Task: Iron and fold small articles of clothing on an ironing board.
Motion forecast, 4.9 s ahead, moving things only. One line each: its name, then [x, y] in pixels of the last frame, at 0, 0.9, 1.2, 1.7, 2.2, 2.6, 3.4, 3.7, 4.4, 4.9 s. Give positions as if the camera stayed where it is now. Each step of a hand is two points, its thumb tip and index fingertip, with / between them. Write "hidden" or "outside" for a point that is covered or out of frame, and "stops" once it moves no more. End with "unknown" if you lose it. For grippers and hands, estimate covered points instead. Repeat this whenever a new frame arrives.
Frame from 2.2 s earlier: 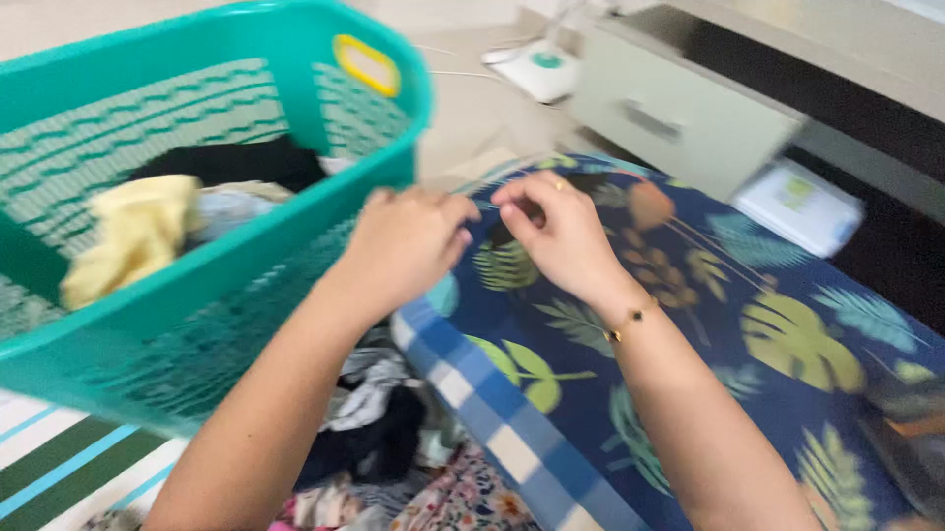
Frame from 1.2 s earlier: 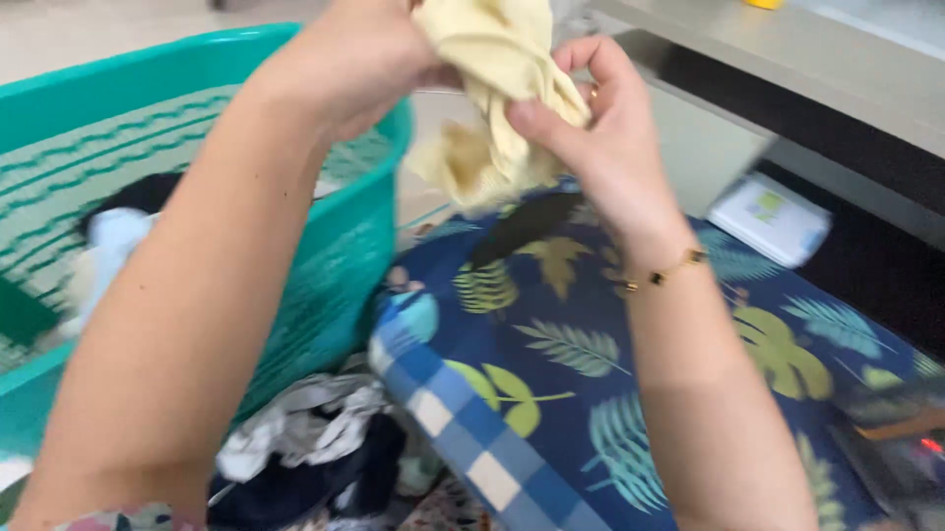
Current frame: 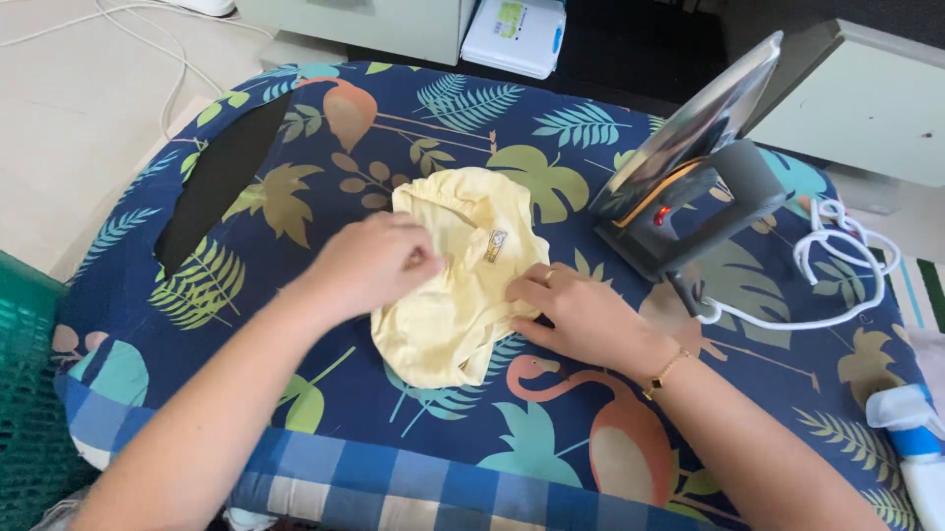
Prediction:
pale yellow baby shorts: [458, 273] [442, 298] [466, 68] [471, 289] [467, 294] [444, 287] [447, 302] [455, 304] [477, 318] [476, 323]
left hand: [438, 268]/[420, 263] [449, 233]/[487, 140] [377, 39]/outside [420, 371]/[429, 335] [430, 297]/[453, 270] [414, 302]/[427, 212] [403, 342]/[425, 230] [401, 377]/[424, 234] [455, 283]/[433, 238] [427, 313]/[423, 231]
right hand: [521, 326]/[517, 297] [561, 301]/[544, 258] [607, 90]/[607, 83] [532, 356]/[545, 348] [472, 209]/[447, 185] [492, 215]/[484, 207] [519, 275]/[511, 240] [556, 333]/[524, 315] [562, 419]/[529, 393] [687, 270]/[758, 235]

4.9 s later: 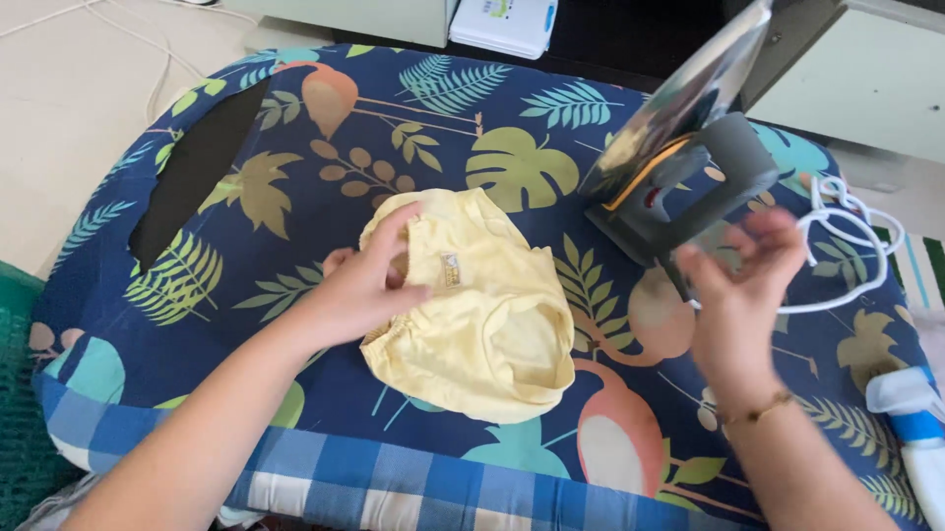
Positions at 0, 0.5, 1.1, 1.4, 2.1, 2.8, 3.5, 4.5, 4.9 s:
pale yellow baby shorts: [470, 307] [459, 312] [433, 335] [424, 314] [428, 342] [446, 316] [453, 342] [439, 246] [437, 258]
dark grey clothes iron: [682, 155] [571, 200] [479, 268] [490, 298] [403, 234] [507, 370] [668, 258] [700, 263] [686, 262]
left hand: [421, 298]/[417, 214] [393, 344]/[366, 238] [382, 416]/[361, 391] [372, 357]/[343, 350] [372, 388]/[362, 377] [348, 272]/[336, 270] [383, 256]/[370, 250] [430, 367]/[429, 342] [421, 389]/[415, 373]
right hand: [686, 254]/[759, 217] [611, 188]/[616, 157] [511, 249]/[501, 225] [518, 282]/[509, 258] [389, 181]/[361, 132] [559, 377]/[504, 345] [675, 230]/[683, 147] [515, 355]/[506, 324] [693, 228]/[720, 186]

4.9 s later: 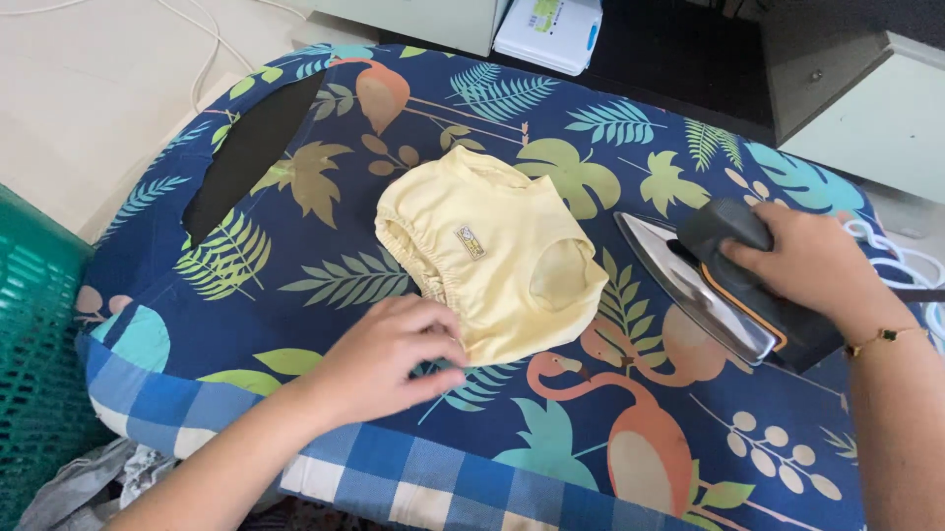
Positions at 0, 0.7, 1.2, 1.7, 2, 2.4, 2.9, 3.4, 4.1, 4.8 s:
pale yellow baby shorts: [487, 258] [462, 231] [462, 231] [484, 247] [460, 281] [466, 272] [488, 232] [574, 286] [482, 290] [482, 290]
dark grey clothes iron: [723, 283] [510, 313] [474, 333] [695, 272] [470, 234] [518, 229] [734, 229] [734, 229] [579, 316] [522, 393]
left hand: [460, 384]/[455, 369] [347, 247]/[362, 228] [357, 257]/[375, 232] [441, 344]/[452, 342] [452, 383]/[466, 370] [460, 376]/[457, 345] [491, 300]/[473, 280] [443, 109]/[443, 148] [403, 255]/[411, 233] [394, 239]/[395, 222]
right hand: [732, 251]/[762, 212] [545, 314]/[524, 283] [521, 325]/[498, 293] [701, 225]/[730, 209] [464, 204]/[489, 176] [537, 191]/[534, 155] [556, 298]/[560, 188] [677, 144]/[676, 124] [627, 312]/[620, 274] [578, 389]/[559, 361]

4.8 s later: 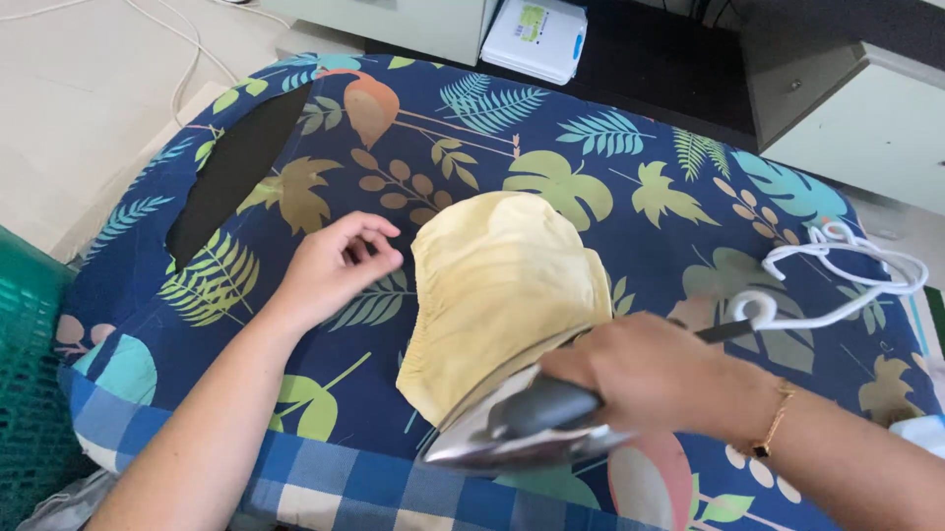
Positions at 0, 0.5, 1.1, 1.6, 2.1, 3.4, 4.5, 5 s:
pale yellow baby shorts: [502, 302] [502, 302] [502, 302] [502, 302] [574, 290] [510, 322] [597, 271] [575, 289]
dark grey clothes iron: [532, 413] [570, 299] [528, 252] [712, 284] [798, 322] stops
left hand: [394, 256]/[394, 238] [406, 259]/[397, 231] [427, 292]/[439, 264] [419, 377]/[453, 316] [457, 331]/[461, 311] [437, 256]/[429, 250] [561, 246]/[552, 243] [501, 203]/[514, 205]
right hand: [587, 406]/[566, 377] [563, 254]/[567, 212] [522, 212]/[504, 153] [710, 240]/[691, 186] [694, 229]/[693, 208] [601, 308]/[588, 274] [621, 264]/[606, 233] [623, 192]/[594, 213]

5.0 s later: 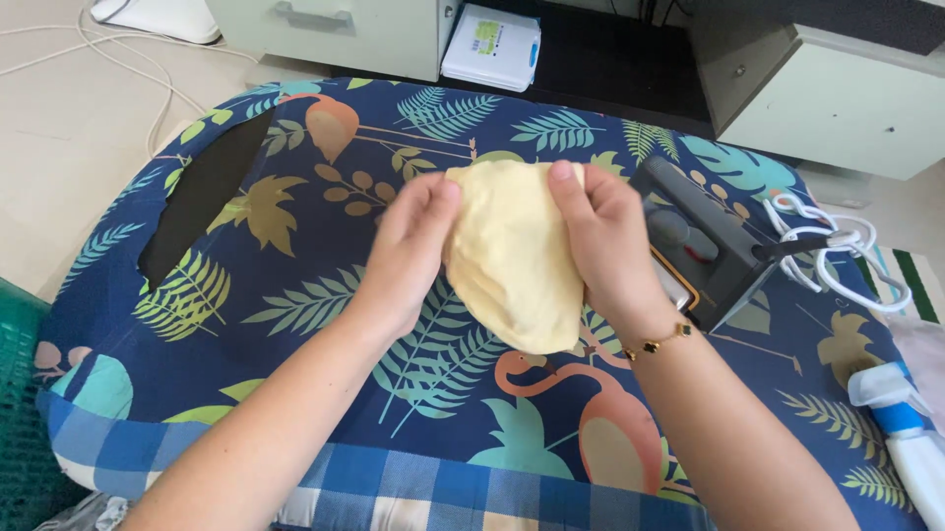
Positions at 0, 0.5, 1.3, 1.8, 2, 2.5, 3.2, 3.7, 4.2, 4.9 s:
pale yellow baby shorts: [514, 254] [483, 293] [470, 331] [483, 284] [585, 298] outside outside outside outside outside
dark grey clothes iron: [697, 243] [697, 243] [460, 280] [619, 248] [696, 255] stops
left hand: [449, 186]/[465, 191] [445, 290]/[447, 244] [284, 198]/[286, 189] [459, 292]/[443, 262] [550, 301]/[556, 251] outside outside outside outside outside
right hand: [559, 167]/[539, 190] [553, 239]/[591, 219] [479, 264]/[469, 245] [628, 218]/[641, 169] [616, 274]/[625, 188] outside outside outside outside outside

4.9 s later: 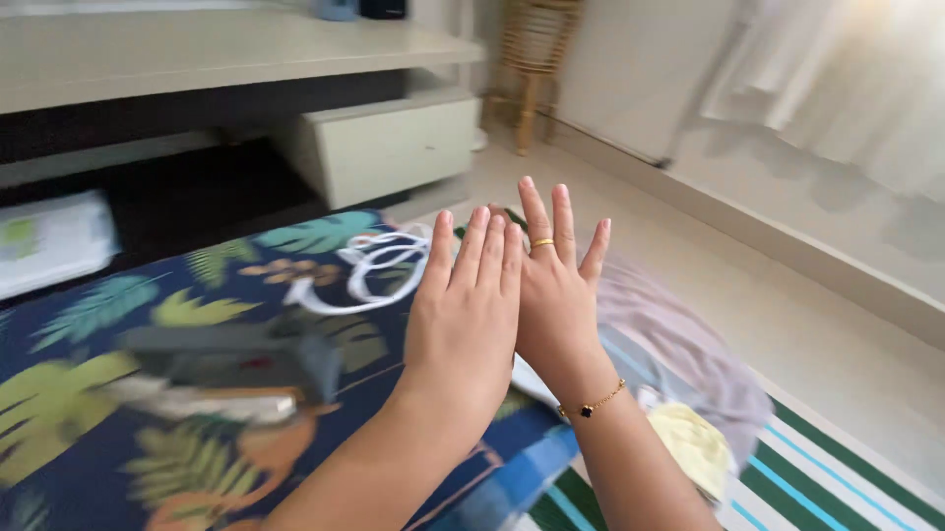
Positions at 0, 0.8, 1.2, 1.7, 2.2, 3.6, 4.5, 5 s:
dark grey clothes iron: [222, 372] [222, 372] [219, 387] [308, 213] [293, 262] hidden hidden [135, 406]
right hand: [497, 269]/[502, 209] outside [221, 341]/[225, 287] [333, 252]/[343, 232] [311, 294]/[328, 280] unknown

